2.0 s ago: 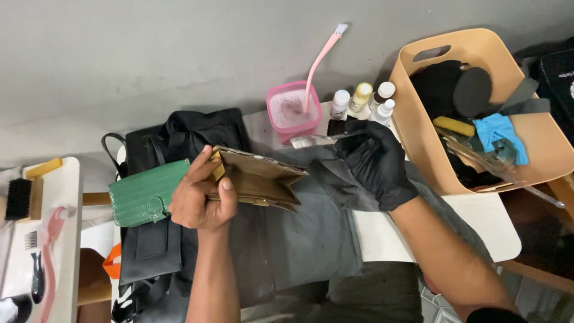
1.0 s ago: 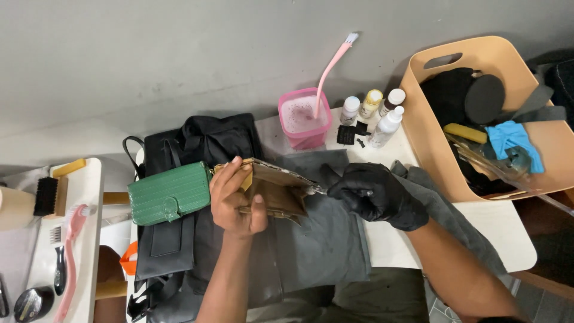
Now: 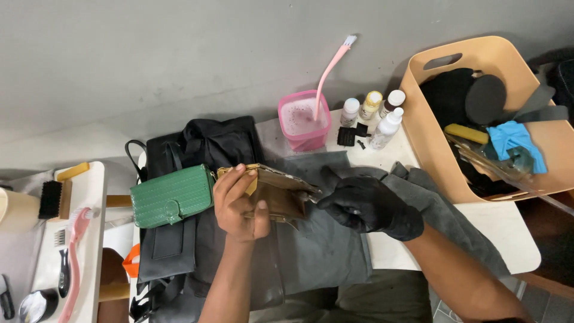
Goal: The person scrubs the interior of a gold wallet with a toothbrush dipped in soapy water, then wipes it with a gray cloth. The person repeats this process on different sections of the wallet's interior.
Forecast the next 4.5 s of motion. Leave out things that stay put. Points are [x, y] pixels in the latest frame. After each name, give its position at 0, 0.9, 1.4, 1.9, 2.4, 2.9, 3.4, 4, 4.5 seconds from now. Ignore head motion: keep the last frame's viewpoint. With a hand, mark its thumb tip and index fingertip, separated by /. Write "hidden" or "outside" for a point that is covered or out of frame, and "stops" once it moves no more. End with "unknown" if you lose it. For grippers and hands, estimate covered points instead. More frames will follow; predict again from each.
gold wallet: [276, 191] [276, 191] [274, 190] [275, 190] [263, 184] [264, 193] [271, 181] [276, 177] [277, 179]
clear toothbrush: [313, 200] [312, 202] [315, 195] [317, 194] [314, 190] [309, 188] [306, 180] [308, 201] [306, 198]
left hand: [262, 200]/[254, 205] [261, 200]/[254, 204] [259, 198]/[251, 203] [259, 197]/[250, 202] [261, 189]/[209, 157] [276, 212]/[231, 163] [288, 202]/[246, 149] [293, 194]/[238, 139] [294, 198]/[245, 139]
right hand: [331, 209]/[327, 207] [325, 212]/[326, 213] [326, 204]/[328, 206] [331, 207]/[336, 210] [328, 196]/[324, 193] [319, 203]/[312, 197] [324, 200]/[314, 186] [321, 221]/[315, 208] [313, 222]/[314, 211]

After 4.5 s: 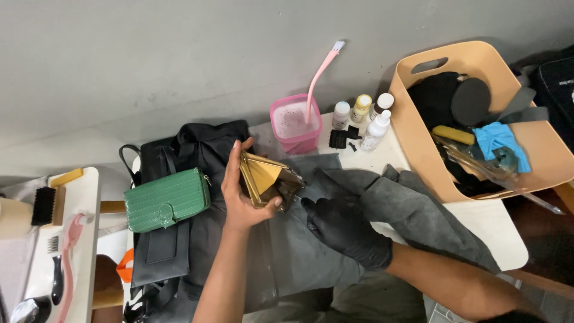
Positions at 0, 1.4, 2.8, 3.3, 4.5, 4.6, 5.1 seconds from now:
gold wallet: [268, 179] [267, 181] [277, 171] [281, 168] stops
clear toothbrush: [298, 198] [305, 207] [312, 197] [306, 204] [305, 212] [305, 207] [308, 203]
left hand: [286, 198]/[236, 141] [284, 195]/[235, 142] [284, 186]/[291, 188] [285, 187]/[300, 178] stops
right hand: [305, 222]/[306, 211] [318, 222]/[318, 220] [323, 211]/[323, 200] [316, 216]/[314, 208] [318, 224]/[317, 218] [315, 219]/[314, 213] [316, 216]/[315, 205]

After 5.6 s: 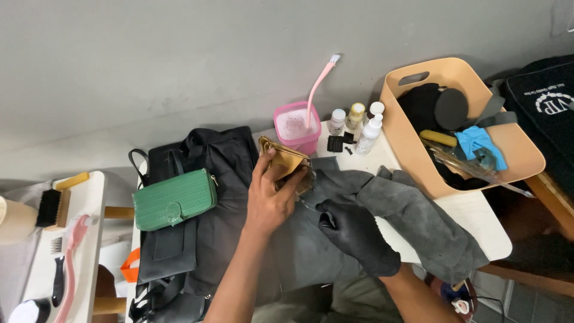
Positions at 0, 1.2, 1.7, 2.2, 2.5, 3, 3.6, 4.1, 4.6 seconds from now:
gold wallet: [287, 164] [281, 165] [265, 193] [289, 193] [299, 195] [293, 197] [287, 194] [293, 195] [308, 202]
clear toothbrush: [308, 205] [329, 204] [358, 214] [373, 213] [364, 213] [358, 196] [305, 128] [333, 175] [335, 174]
left hand: [293, 178]/[304, 172] [289, 180]/[299, 171] [252, 200]/[239, 202] [266, 210]/[263, 212] [276, 207]/[277, 199] [286, 191]/[280, 159] [277, 191]/[279, 159] [284, 194]/[283, 163] [297, 207]/[287, 164]
right hand: [321, 216]/[319, 208] [341, 216]/[340, 202] [378, 233]/[375, 222] [390, 232]/[384, 222] [380, 232]/[377, 218] [372, 205]/[374, 191] [318, 133]/[318, 128] [348, 189]/[338, 178] [348, 191]/[344, 181]

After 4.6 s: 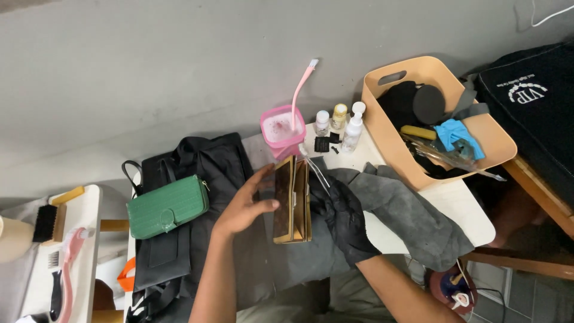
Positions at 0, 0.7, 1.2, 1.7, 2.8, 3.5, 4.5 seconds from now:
gold wallet: [292, 199] [282, 200] [287, 200] [294, 200] [295, 214] [281, 185] [273, 181]
clear toothbrush: [317, 171] [288, 175] [292, 169] [307, 173] [327, 171] [315, 145] [320, 222]
left hand: [281, 204]/[272, 164] [267, 220]/[258, 193] [306, 240]/[268, 211] [303, 239]/[284, 217] [306, 265]/[279, 254] [311, 230]/[251, 170] [297, 212]/[253, 167]
right hand: [330, 186]/[326, 177] [314, 193]/[304, 179] [319, 190]/[307, 176] [328, 191]/[317, 181] [302, 220]/[308, 213] [294, 195]/[315, 185] [341, 240]/[332, 221]

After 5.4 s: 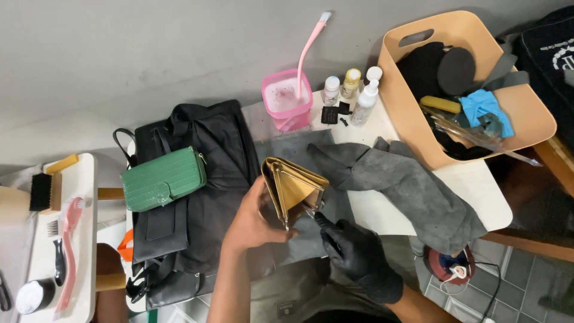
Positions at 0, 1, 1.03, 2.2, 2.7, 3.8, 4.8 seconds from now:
gold wallet: [292, 188] [277, 145] [276, 147] [277, 148] stops
clear toothbrush: [311, 213] [300, 173] [298, 173] [297, 172] [295, 187] [287, 186] [286, 182]
left hand: [296, 231]/[282, 176] [287, 187]/[263, 131] [287, 188]/[264, 131] [286, 193]/[266, 130] [282, 193]/[265, 127] [272, 192]/[270, 142] [275, 190]/[268, 138]
right hand: [326, 237]/[317, 212] [314, 191]/[307, 176] [315, 193]/[309, 180] [313, 196]/[309, 185] [312, 206]/[308, 195] [294, 210]/[294, 192] [294, 206]/[291, 185]

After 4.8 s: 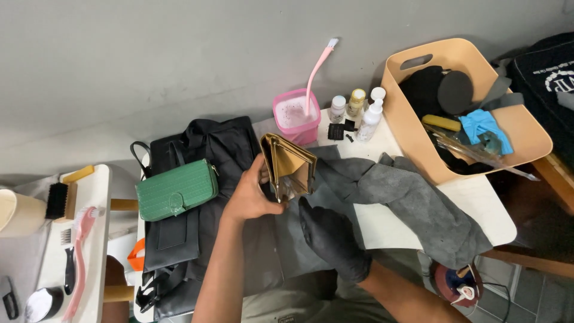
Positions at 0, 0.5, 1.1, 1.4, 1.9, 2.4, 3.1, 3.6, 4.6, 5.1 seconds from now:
clear toothbrush: [296, 196] [295, 198] [301, 204] [305, 200] [308, 201] [311, 202] [307, 202] [323, 220] [296, 113] [296, 113]
gray cloth: [411, 196] [411, 196] [411, 196] [411, 196] [411, 196] [411, 196] [411, 196] [411, 196] [426, 209] [375, 218]
left hand: [285, 203]/[280, 153] [283, 205]/[282, 155] [284, 205]/[282, 157] [283, 205]/[282, 158] [284, 204]/[282, 157] [286, 204]/[282, 160] [284, 207]/[283, 159] [285, 206]/[280, 153] [296, 209]/[279, 158] [294, 209]/[283, 160]
right hand: [303, 219]/[301, 199] [303, 222]/[302, 203] [314, 225]/[313, 211] [315, 222]/[313, 203] [321, 227]/[317, 208] [325, 227]/[321, 211] [318, 222]/[316, 209] [341, 238]/[338, 226] [356, 182]/[360, 174] [297, 198]/[293, 186]

